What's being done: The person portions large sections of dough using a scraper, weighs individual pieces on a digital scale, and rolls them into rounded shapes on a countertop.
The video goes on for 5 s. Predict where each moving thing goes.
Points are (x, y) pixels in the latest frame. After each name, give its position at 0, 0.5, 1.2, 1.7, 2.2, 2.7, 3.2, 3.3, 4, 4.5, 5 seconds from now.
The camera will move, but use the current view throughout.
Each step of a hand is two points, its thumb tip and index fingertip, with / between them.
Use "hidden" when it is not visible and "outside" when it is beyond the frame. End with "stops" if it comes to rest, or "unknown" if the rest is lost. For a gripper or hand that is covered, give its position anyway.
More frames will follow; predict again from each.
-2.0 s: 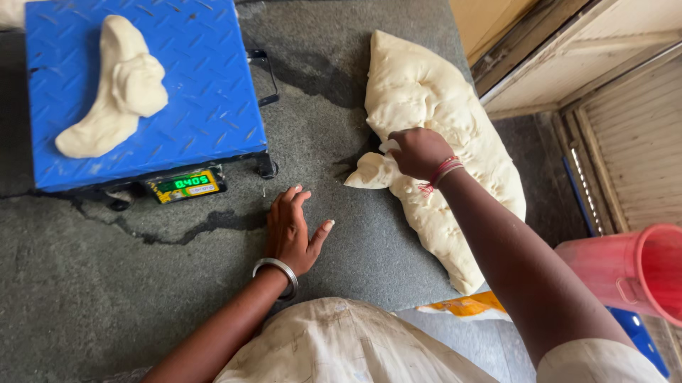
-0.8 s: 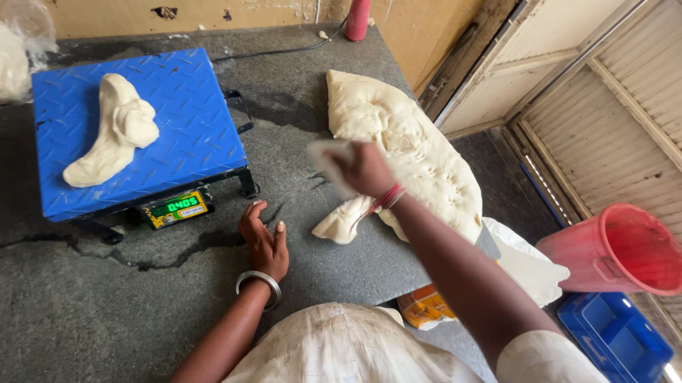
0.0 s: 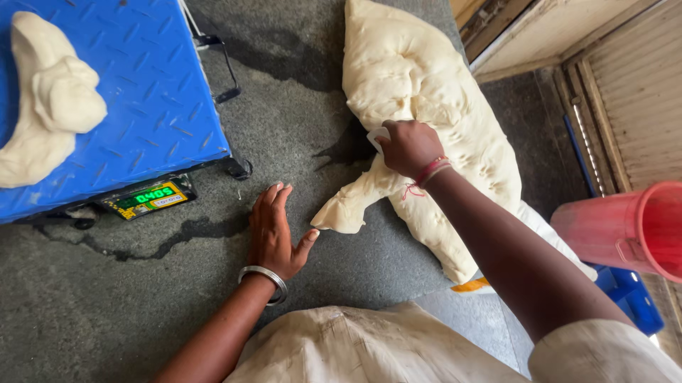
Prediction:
white plastic dough scraper: (377, 137) (327, 165) (413, 172) (438, 184) (470, 198) (456, 209) (342, 174) (360, 180) (509, 233) (467, 226) (328, 212)
large mass of dough: (437, 122) (437, 122) (437, 122) (437, 122) (433, 131) (459, 147) stops
long strip of dough: (362, 191) (362, 191) (392, 205) (374, 215) (366, 233) (379, 217) (352, 233) (383, 215) (344, 238) (349, 237) (333, 253)
left hand: (318, 232)/(286, 186) (298, 237)/(268, 191) (373, 254)/(333, 185) (372, 245)/(342, 180) (275, 277)/(278, 243) (306, 268)/(292, 232) (304, 277)/(291, 241) (295, 278)/(285, 249) (222, 290)/(218, 254) (251, 280)/(239, 245) (254, 272)/(253, 247)
right hand: (380, 140)/(387, 136) (328, 164)/(336, 154) (414, 181)/(419, 169) (350, 167)/(358, 152) (464, 190)/(467, 179) (445, 214)/(452, 206) (356, 185)/(352, 173) (298, 198)/(293, 185) (512, 236)/(506, 218) (468, 235)/(465, 224) (332, 215)/(333, 203)

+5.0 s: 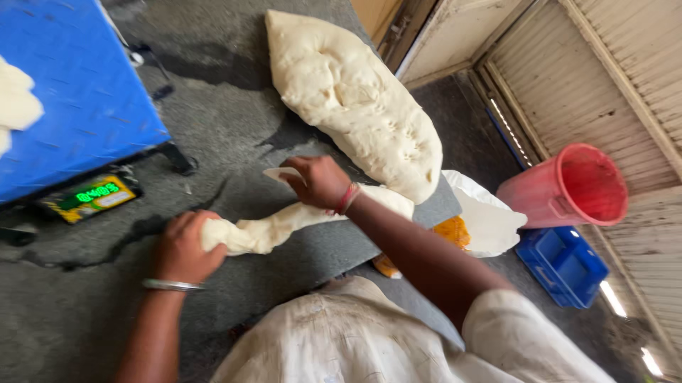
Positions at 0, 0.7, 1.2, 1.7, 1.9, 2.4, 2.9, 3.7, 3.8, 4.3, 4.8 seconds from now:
white plastic dough scraper: (282, 177) (425, 234) (372, 250) (465, 176) (446, 153) (405, 211) (393, 212) (395, 209) stops
long strip of dough: (293, 218) (272, 209) (292, 116) (178, 191) (192, 216) (170, 263) (272, 201) (290, 165) (293, 177) outside (274, 33)
left hand: (217, 241)/(214, 217) (70, 228)/(105, 180) outside outside (26, 278)/(31, 224) outside/(4, 333) (284, 171)/(281, 142) (271, 223)/(239, 180) (274, 212)/(266, 189) outside (264, 135)/(263, 117)
right hand: (287, 178)/(287, 168) (432, 215)/(430, 214) (381, 223)/(371, 221) (494, 153)/(475, 131) (479, 116)/(462, 111) (413, 186)/(396, 182) (402, 188)/(386, 187) (407, 185)/(390, 180) (407, 184)/(391, 179) (408, 183)/(391, 177) (413, 184)/(393, 181)

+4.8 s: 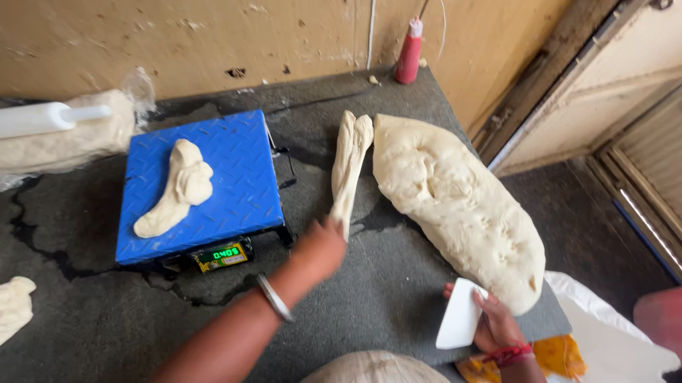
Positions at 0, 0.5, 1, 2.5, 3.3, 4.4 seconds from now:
white plastic dough scraper: (460, 315) (455, 316) (461, 317) (300, 294) (400, 301) (393, 300)
long strip of dough: (348, 170) (338, 211) (320, 245) stops
small dough lump: hidden hidden hidden (329, 316) (213, 211) (213, 196)
left hand: (334, 234)/(335, 219) (343, 283)/(340, 251) (278, 307)/(256, 285) (322, 332)/(294, 313) (243, 234)/(163, 191) (280, 244)/(262, 237)
right hand: (475, 292)/(455, 285) (471, 291)/(453, 284) (477, 295)/(462, 284) (321, 278)/(320, 271) (406, 275)/(404, 279) (395, 279)/(399, 283)

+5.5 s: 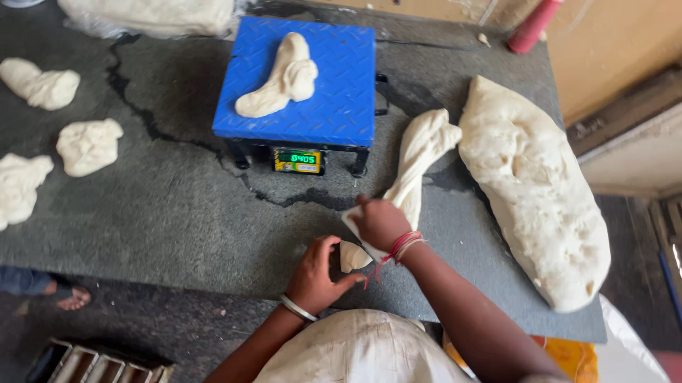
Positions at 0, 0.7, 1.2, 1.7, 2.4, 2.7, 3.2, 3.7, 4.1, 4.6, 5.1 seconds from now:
white plastic dough scraper: (358, 227) (450, 261) (448, 263) (446, 262) (446, 263) (448, 265) (446, 256) (364, 202) (423, 214) (461, 273) (461, 269)
small dough lump: (353, 256) (318, 120) (318, 120) (318, 120) (327, 163) (362, 226) (358, 228) (355, 239) (327, 248) (315, 119) (315, 119)
small dough scrap: hidden (363, 243) (368, 240) (407, 250) (401, 249) stops
tiny dough scrap: hidden hidden hidden hidden hidden hidden hidden hidden (360, 239) (360, 239) (379, 239)
left hand: (359, 274)/(338, 239) (321, 147)/(294, 121) (373, 248)/(358, 233) (404, 278)/(399, 240) (343, 185)/(325, 168) (365, 257)/(366, 244) (359, 241)/(347, 224) (357, 265)/(334, 233) (343, 250)/(336, 225) (353, 157)/(339, 89) (383, 248)/(383, 241)
right hand: (355, 214)/(361, 201) (472, 240)/(472, 249) (465, 241)/(467, 250) (463, 241)/(465, 250) (463, 243)/(466, 252) (463, 243)/(468, 252) (467, 238)/(470, 246) (365, 201)/(372, 198) (423, 196)/(431, 191) (469, 249)/(477, 251) (467, 245)/(475, 249)

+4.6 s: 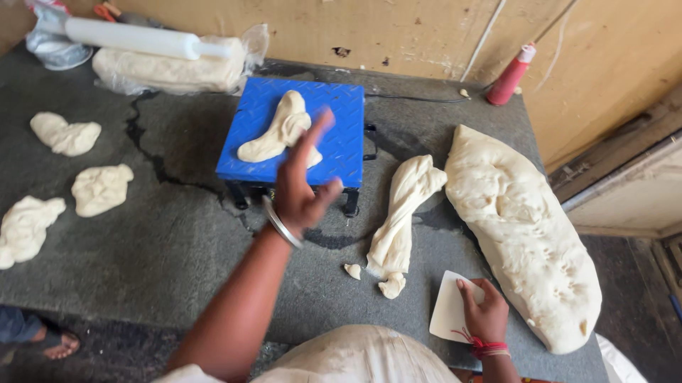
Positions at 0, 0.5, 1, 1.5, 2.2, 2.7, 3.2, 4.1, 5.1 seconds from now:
white plastic dough scraper: (453, 306) (452, 302) (448, 305) (454, 303) (453, 300) (385, 260) (397, 259) (440, 300) (436, 301)
small dough lump: (313, 157) (313, 157) (313, 157) (313, 157) (335, 268) (337, 269) (331, 266) (315, 91) (315, 91)
small dough scrap: (392, 285) (392, 285) (472, 233) hidden hidden hidden hidden hidden hidden
tiny dough scrap: (353, 270) (372, 269) hidden hidden hidden hidden hidden hidden hidden
left hand: (344, 186)/(333, 128) (375, 277)/(375, 271) (450, 261)/(461, 248) (377, 196)/(373, 189) (348, 291)/(330, 228) (350, 288)/(332, 249) (335, 273)/(329, 255) (417, 274)/(403, 270) (259, 180)/(258, 176)
right hand: (460, 282)/(468, 285) (458, 277)/(466, 282) (454, 279)/(461, 280) (460, 280)/(469, 281) (458, 276)/(466, 278) (384, 259)/(385, 248) (392, 247)/(400, 238) (438, 284)/(442, 287) (434, 283)/(440, 289)

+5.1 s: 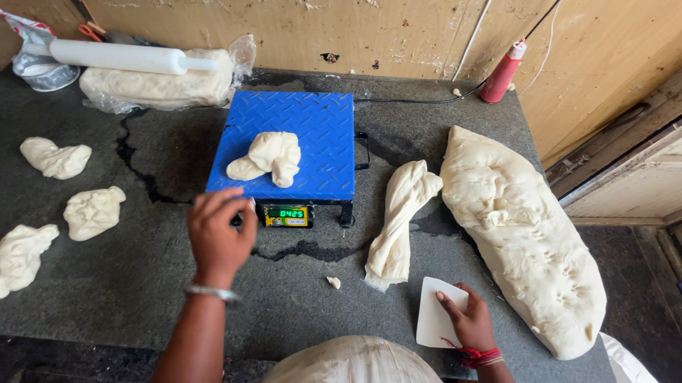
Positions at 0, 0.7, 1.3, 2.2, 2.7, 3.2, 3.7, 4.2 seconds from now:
white plastic dough scraper: (439, 313) (438, 309) (432, 312) (439, 310) (444, 315) (443, 305) (446, 296) (370, 197)
long strip of dough: (399, 221) (399, 221) (399, 221) (399, 221) (399, 221) (409, 210) (396, 224) (378, 223)
boot-shaped dough portion: (266, 155) (285, 151) (4, 150) (155, 165) stops
tiny dough scrap: (334, 282) (334, 282) (334, 282) (360, 314) (503, 280) (468, 276) stops
left hand: (252, 201)/(251, 197) (292, 168)/(294, 122) (103, 145)/(49, 118) (365, 301)/(362, 297) (504, 273)/(508, 259) (421, 261)/(402, 206) (366, 281)/(358, 240) (376, 285)/(345, 244)
right hand: (437, 295)/(444, 300) (438, 292)/(442, 296) (435, 294)/(442, 298) (438, 292)/(447, 293) (447, 292)/(451, 286) (448, 290)/(451, 291) (447, 274)/(451, 269) (374, 176)/(383, 167)

